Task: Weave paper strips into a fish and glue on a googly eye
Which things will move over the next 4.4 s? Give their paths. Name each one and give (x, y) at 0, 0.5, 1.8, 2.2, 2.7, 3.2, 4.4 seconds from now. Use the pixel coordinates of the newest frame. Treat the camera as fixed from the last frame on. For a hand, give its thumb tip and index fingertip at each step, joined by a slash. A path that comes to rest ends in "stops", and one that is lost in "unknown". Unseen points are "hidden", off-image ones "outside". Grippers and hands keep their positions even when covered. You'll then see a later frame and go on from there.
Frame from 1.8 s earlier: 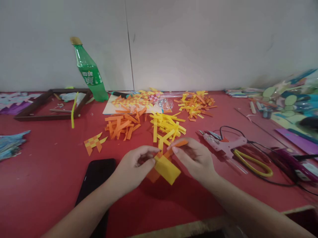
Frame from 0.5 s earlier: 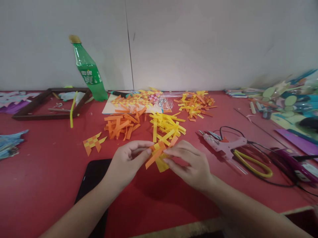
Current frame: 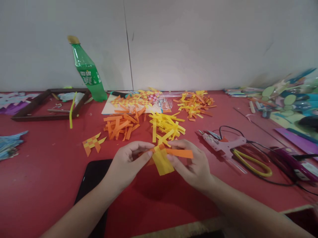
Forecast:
orange and yellow woven paper strips: (161, 156) (159, 149) (156, 154) (159, 154) (161, 154) (159, 154) (159, 158)
left hand: (154, 151)/(154, 148) (151, 148)/(149, 145) (152, 151)/(150, 146) (154, 154)/(150, 153) (156, 157)/(149, 156) (154, 153)/(153, 151) (157, 158)/(151, 143)
right hand: (169, 154)/(168, 145) (168, 150)/(171, 150) (162, 161)/(164, 160) (166, 156)/(166, 156) (164, 159)/(166, 161) (169, 158)/(164, 156) (169, 164)/(168, 148)

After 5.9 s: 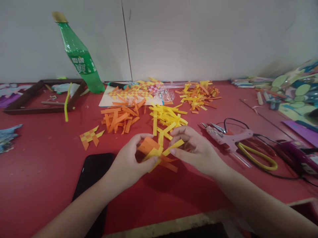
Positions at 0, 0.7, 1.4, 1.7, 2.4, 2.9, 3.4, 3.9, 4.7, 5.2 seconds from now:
orange and yellow woven paper strips: (158, 154) (159, 161) (161, 166) (164, 168) (160, 159) (157, 149) (158, 147) (159, 146) (160, 144) (162, 148)
left hand: (158, 155)/(152, 138) (158, 164)/(158, 142) (161, 166)/(162, 145) (163, 164)/(160, 166) (159, 153)/(151, 155) (158, 151)/(150, 140) (158, 148)/(152, 138) (159, 148)/(152, 140) (159, 146)/(153, 138) (160, 150)/(157, 144)
right hand: (171, 149)/(172, 138) (166, 158)/(158, 151) (166, 161)/(163, 164) (170, 163)/(169, 167) (180, 155)/(180, 157) (174, 159)/(170, 140) (171, 154)/(168, 154) (172, 152)/(169, 150) (173, 153)/(171, 145) (171, 149)/(168, 151)

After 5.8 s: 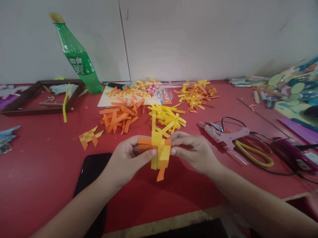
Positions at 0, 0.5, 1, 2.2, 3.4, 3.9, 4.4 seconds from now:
orange and yellow woven paper strips: (160, 147) (159, 148) (159, 150) (161, 152) (153, 138) (153, 134) (150, 132)
pink hot glue gun: (226, 137) (226, 137) (226, 137) (226, 137) (226, 137) (223, 139) (212, 144)
left hand: (160, 149)/(156, 143) (156, 149)/(155, 144) (154, 149)/(155, 142) (158, 151)/(157, 144) (147, 137)/(146, 134) (148, 140)/(143, 130) (147, 138)/(141, 131)
right hand: (167, 152)/(166, 149) (171, 155)/(167, 146) (170, 149)/(173, 149) (166, 158)/(166, 137) (210, 123)/(207, 121) (236, 139)/(222, 130) unknown

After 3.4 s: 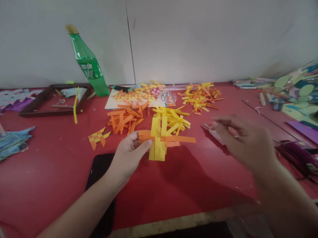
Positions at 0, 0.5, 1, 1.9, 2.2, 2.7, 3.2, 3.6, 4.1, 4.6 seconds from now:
orange and yellow woven paper strips: (159, 139) (159, 136) stops
pink hot glue gun: (219, 136) (226, 141) (215, 146) (184, 160) (185, 161) (184, 160) (187, 157) (187, 158) (188, 155) (190, 158)
right hand: (215, 125)/(211, 123) (241, 141)/(227, 132) unknown

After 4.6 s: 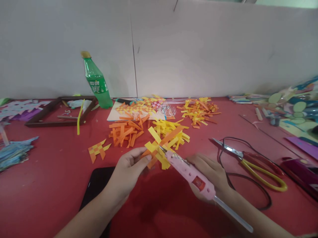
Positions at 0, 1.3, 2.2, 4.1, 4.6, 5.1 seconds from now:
orange and yellow woven paper strips: (158, 148) (157, 145) (168, 156) (165, 158) (161, 165) (155, 157)
pink hot glue gun: (190, 175) (229, 134) (209, 145) hidden (204, 149) (193, 158)
left hand: (153, 155)/(152, 151) (153, 154)/(147, 146) (162, 183)/(164, 154) (161, 162)/(158, 150) (162, 162)/(157, 159) (152, 156)/(151, 152)
right hand: (190, 171)/(187, 165) (196, 134)/(194, 136) (180, 147)/(182, 148) unknown

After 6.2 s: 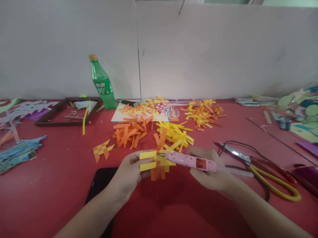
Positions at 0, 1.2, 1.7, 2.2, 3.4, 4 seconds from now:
orange and yellow woven paper strips: (158, 160) (159, 162) (158, 156) (158, 155) (164, 167) (166, 169)
pink hot glue gun: (191, 161) (192, 161) (200, 155) (226, 150) stops
left hand: (155, 159)/(155, 154) (158, 161)/(156, 153) (153, 157)/(154, 154) (154, 159)/(154, 154) (166, 162)/(167, 163) (165, 164)/(168, 170)
right hand: (194, 167)/(197, 167) (197, 166)/(200, 167) (201, 158)/(198, 158) (235, 140)/(225, 139) (174, 178)/(163, 161) (174, 177)/(167, 160)

